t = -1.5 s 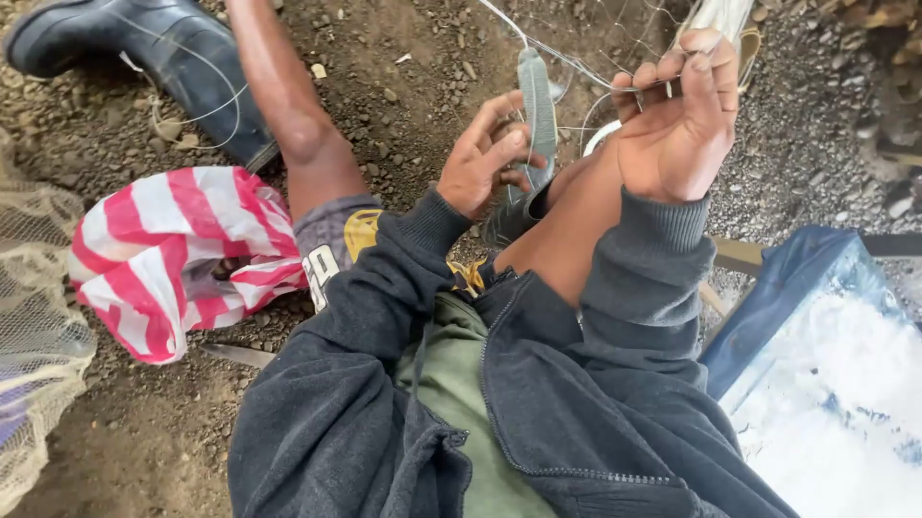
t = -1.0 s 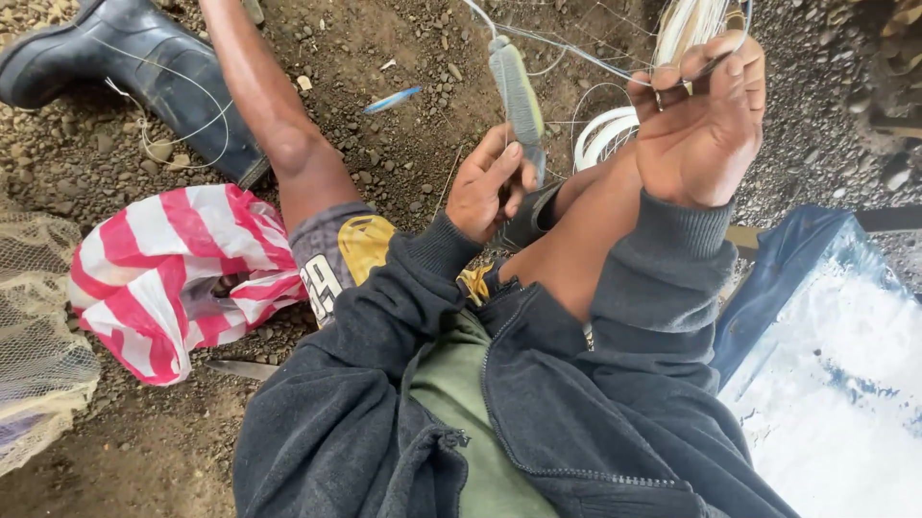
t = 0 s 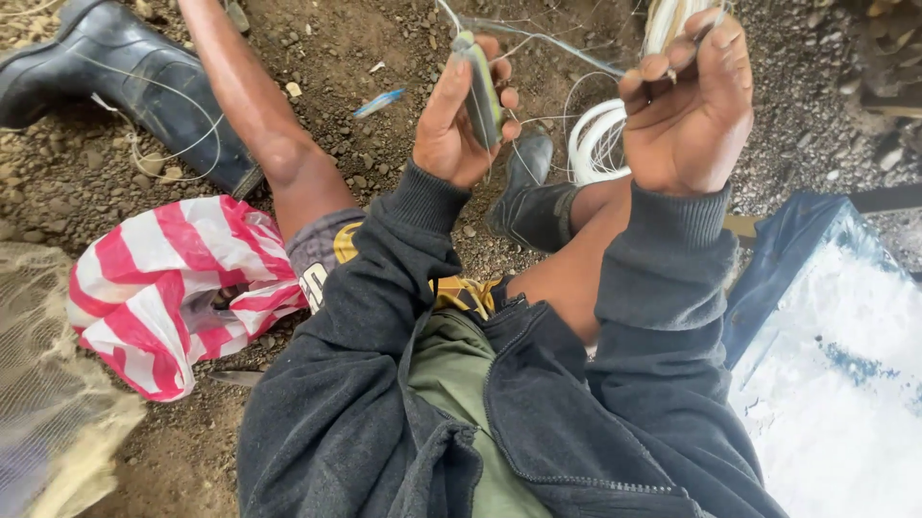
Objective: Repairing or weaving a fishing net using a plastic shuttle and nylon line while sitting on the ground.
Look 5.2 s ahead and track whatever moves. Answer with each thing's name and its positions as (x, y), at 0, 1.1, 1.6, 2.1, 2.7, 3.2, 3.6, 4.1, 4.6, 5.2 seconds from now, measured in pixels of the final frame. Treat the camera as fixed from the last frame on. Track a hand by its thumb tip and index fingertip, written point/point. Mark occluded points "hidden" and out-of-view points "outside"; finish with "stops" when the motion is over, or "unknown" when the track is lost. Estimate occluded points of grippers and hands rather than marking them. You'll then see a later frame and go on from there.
grey-green oblong net float: (478, 92) (495, 136) (486, 149) (482, 162) (501, 128) (494, 145) (488, 152) (491, 155) (474, 155) (454, 164)
blue plastic netting shuttle: (377, 102) (390, 170) (455, 84) (409, 195) (435, 59) (425, 66) (417, 72) (422, 182) (402, 66) (378, 105)
clear nylon fishing net with edge line: (576, 50) (579, 72) (557, 58) (578, 67) (580, 69) (559, 81) (555, 83) (549, 76) (538, 90) (491, 64)
left hand: (463, 68)/(491, 44) (469, 121)/(480, 90) (472, 148)/(474, 117) (474, 163)/(469, 121) (493, 157)/(493, 110) (486, 146)/(487, 98) (483, 153)/(482, 107) (487, 159)/(478, 118) (470, 158)/(452, 93) (436, 145)/(426, 121)
right hand: (725, 41)/(709, 28) (660, 138)/(668, 92) (606, 148)/(576, 104) (621, 127)/(608, 129) (656, 145)/(639, 137) (646, 157)/(627, 144) (670, 136)/(648, 128) (686, 115)/(672, 101) (626, 89)/(633, 79) (523, 83)/(513, 84)

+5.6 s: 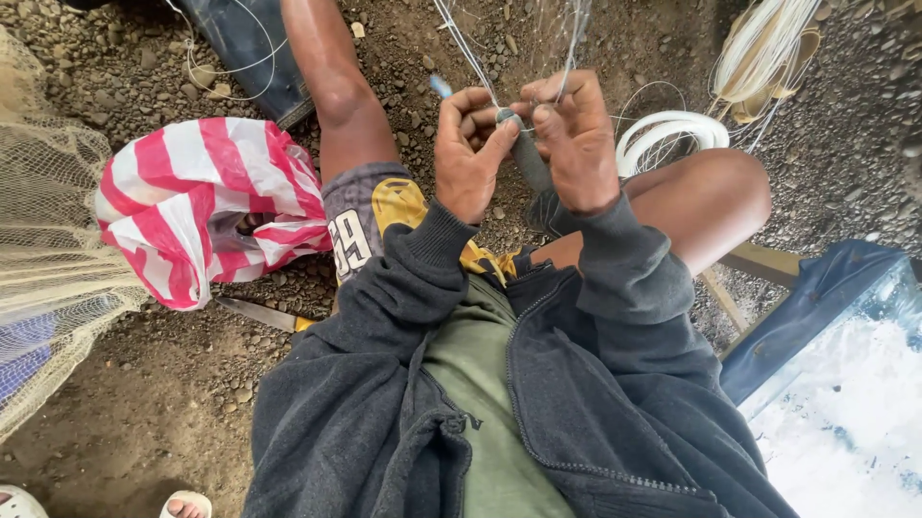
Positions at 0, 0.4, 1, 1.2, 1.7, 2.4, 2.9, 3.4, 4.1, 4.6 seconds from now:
grey-green oblong net float: (524, 148) (520, 139) (513, 151) (515, 150) (507, 153) (504, 155) (504, 154) (501, 153) (510, 143) (505, 149)
blue plastic netting shuttle: (439, 86) (438, 119) (435, 156) (441, 117) (451, 108) (453, 102) (442, 92) (486, 132) (466, 194) (485, 238)
clear nylon fishing net with edge line: (555, 36) (549, 37) (526, 35) (527, 33) (515, 35) (514, 37) (514, 39) (517, 37) (542, 39) (533, 43)
left hand: (514, 132)/(488, 95) (501, 130)/(514, 104) (424, 111)/(429, 106) (414, 107)/(420, 104) (417, 90)/(408, 73) (430, 70)/(425, 46) (416, 60)/(412, 35) (448, 92)/(453, 55) (478, 205)/(486, 162) (488, 249)/(495, 241)
right hand: (533, 116)/(549, 96) (533, 101)/(542, 86) (514, 98)/(524, 84) (516, 99)/(526, 81) (506, 103)/(515, 81) (501, 105)/(510, 83) (503, 107)/(513, 84) (504, 106)/(513, 84) (530, 92)/(540, 78) (524, 96)/(533, 81)

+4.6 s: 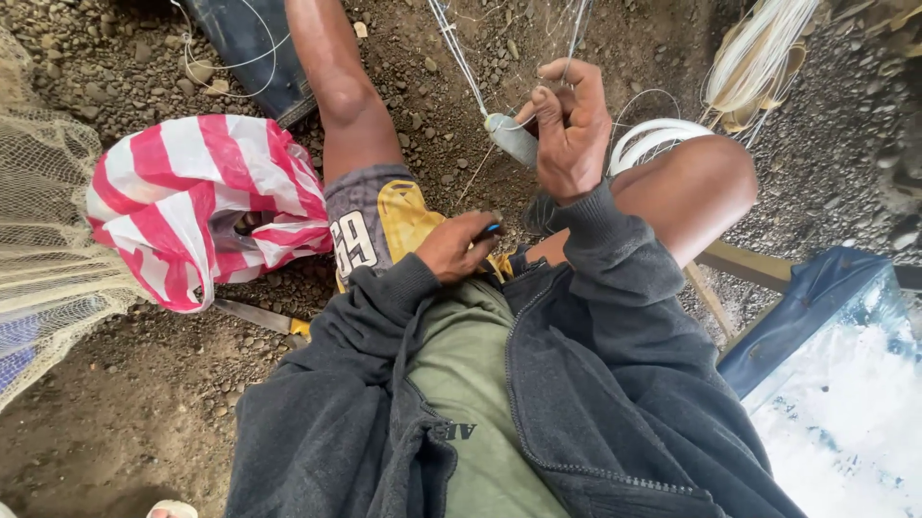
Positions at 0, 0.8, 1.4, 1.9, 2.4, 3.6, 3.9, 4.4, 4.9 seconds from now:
grey-green oblong net float: (514, 140) (523, 143) (551, 125) (545, 111) (545, 117) (545, 122) (543, 126) (537, 126) (535, 128)
clear nylon fishing net with edge line: (547, 32) (578, 21) (617, 36) (602, 18) (608, 23) (600, 29) (596, 30) (593, 27) (579, 24)
left hand: (490, 242)/(497, 235) (521, 143)/(517, 116) (505, 83)/(534, 85) (483, 69)/(482, 70) (485, 67)/(496, 64) (532, 114)/(526, 89) (532, 109)/(532, 100) (523, 99)/(525, 84) (550, 102)/(544, 102)
right hand: (536, 86)/(546, 71) (561, 102)/(570, 84) (597, 101)/(603, 91) (598, 68)/(602, 59) (596, 75)/(601, 65) (589, 81)/(593, 72) (584, 86)/(588, 78) (593, 89)/(583, 78) (576, 92)/(567, 88)

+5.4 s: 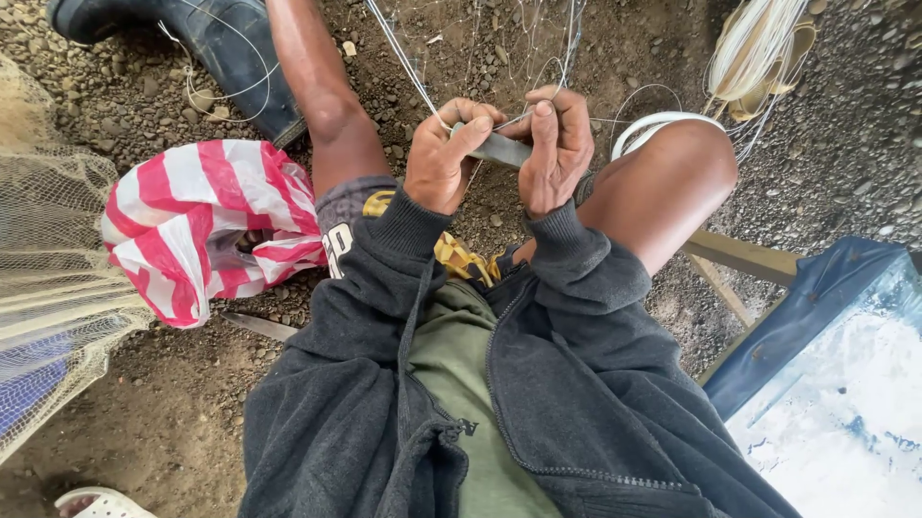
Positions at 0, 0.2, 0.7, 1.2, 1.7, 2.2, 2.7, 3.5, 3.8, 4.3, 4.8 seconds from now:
grey-green oblong net float: (497, 147) (494, 147) (491, 149) (494, 148) (494, 145) (490, 148) (496, 151) (491, 147) (490, 148) (510, 148) (531, 164)
clear nylon fishing net with edge line: (536, 43) (527, 44) (507, 44) (512, 49) (512, 50) (513, 56) (522, 64) (518, 59) (518, 62) (553, 71) (564, 97)
left hand: (484, 127)/(481, 126) (479, 123)/(479, 120) (472, 117)/(472, 116) (464, 110)/(461, 105) (465, 100)/(462, 93) (462, 96)/(462, 94) (461, 95)/(464, 91) (445, 88)/(448, 89) (443, 87)/(447, 87) (481, 139)/(498, 122) (523, 198)/(530, 188)
right hand: (544, 107)/(533, 96) (536, 106)/(533, 94) (525, 112)/(547, 74) (532, 123)/(539, 110) (528, 125)/(530, 110) (514, 146)/(520, 135) (508, 178)/(536, 158) (507, 167)/(525, 130) (508, 167)/(526, 131) (533, 190)/(545, 155) (547, 203)/(561, 178)

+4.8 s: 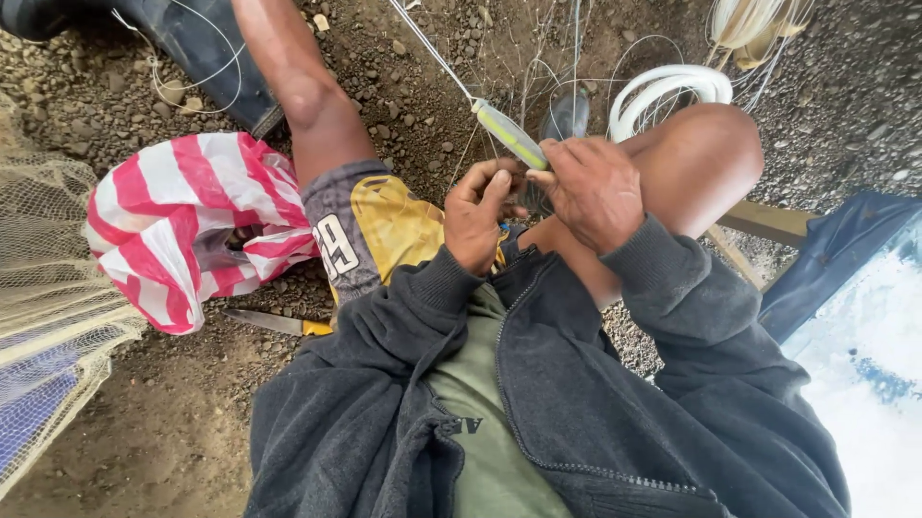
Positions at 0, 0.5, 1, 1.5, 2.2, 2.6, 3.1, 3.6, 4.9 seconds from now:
grey-green oblong net float: (510, 135) (515, 137) (514, 136) (504, 148) (497, 142) (502, 128) (493, 122) (507, 128) (491, 137)
blue plastic netting shuttle: hidden hidden hidden hidden (513, 231) (520, 209) (514, 188) (514, 209) (512, 240)
clear nylon fishing net with edge line: (540, 58) (539, 61) (542, 58) (538, 54) (541, 56) (550, 57) (529, 46) (551, 44) (537, 31)
left hand: (506, 173)/(514, 161) (528, 190)/(528, 181) (529, 185)/(538, 176) (487, 189)/(506, 171) (509, 149)/(520, 141) (510, 134)/(524, 126) (506, 130)/(518, 114) (519, 135)/(534, 119) (526, 174)/(523, 153)
right hand: (530, 177)/(544, 147) (539, 173)/(532, 157) (534, 180)/(540, 149) (532, 186)/(538, 153) (533, 184)/(537, 147) (544, 171)/(547, 158) (550, 148)/(531, 146) (554, 164)/(545, 181) (542, 190)/(532, 194)

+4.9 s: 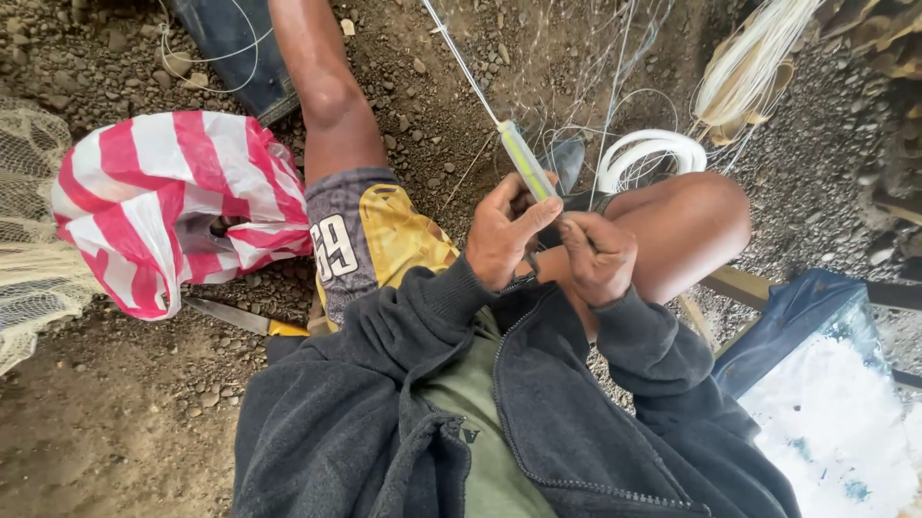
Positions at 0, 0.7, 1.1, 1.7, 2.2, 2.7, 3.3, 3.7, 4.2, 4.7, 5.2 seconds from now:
grey-green oblong net float: (529, 165) (534, 164) (535, 168) (528, 171) (524, 173) (534, 168) (523, 159) (528, 162) (533, 153) (536, 142) (528, 133)
blue plastic netting shuttle: (532, 265) (537, 261) (543, 258) hidden hidden hidden hidden (537, 236) (540, 234) (543, 210) (553, 188)
clear nylon fishing net with edge line: (591, 79) (590, 56) (585, 31) (592, 28) (594, 26) (591, 28) (569, 81) (567, 80) (572, 80) (572, 66) (561, 52)
left hand: (559, 206)/(553, 185) (557, 204)/(555, 182) (560, 207)/(561, 188) (557, 198)/(559, 184) (554, 204)/(555, 184) (540, 208)/(539, 187) (535, 191)/(536, 178) (541, 189)/(545, 173) (541, 171)/(545, 156) (549, 153)/(545, 137) (541, 142)/(534, 123)
right hand: (565, 222)/(555, 224) (581, 210)/(574, 242) (561, 208)/(566, 247) (564, 215)/(566, 254) (562, 215)/(566, 251) (550, 206)/(548, 248) (548, 213)/(557, 252) (576, 210)/(554, 212) (569, 207)/(556, 204) (563, 200)/(569, 172) (575, 179)/(568, 162)

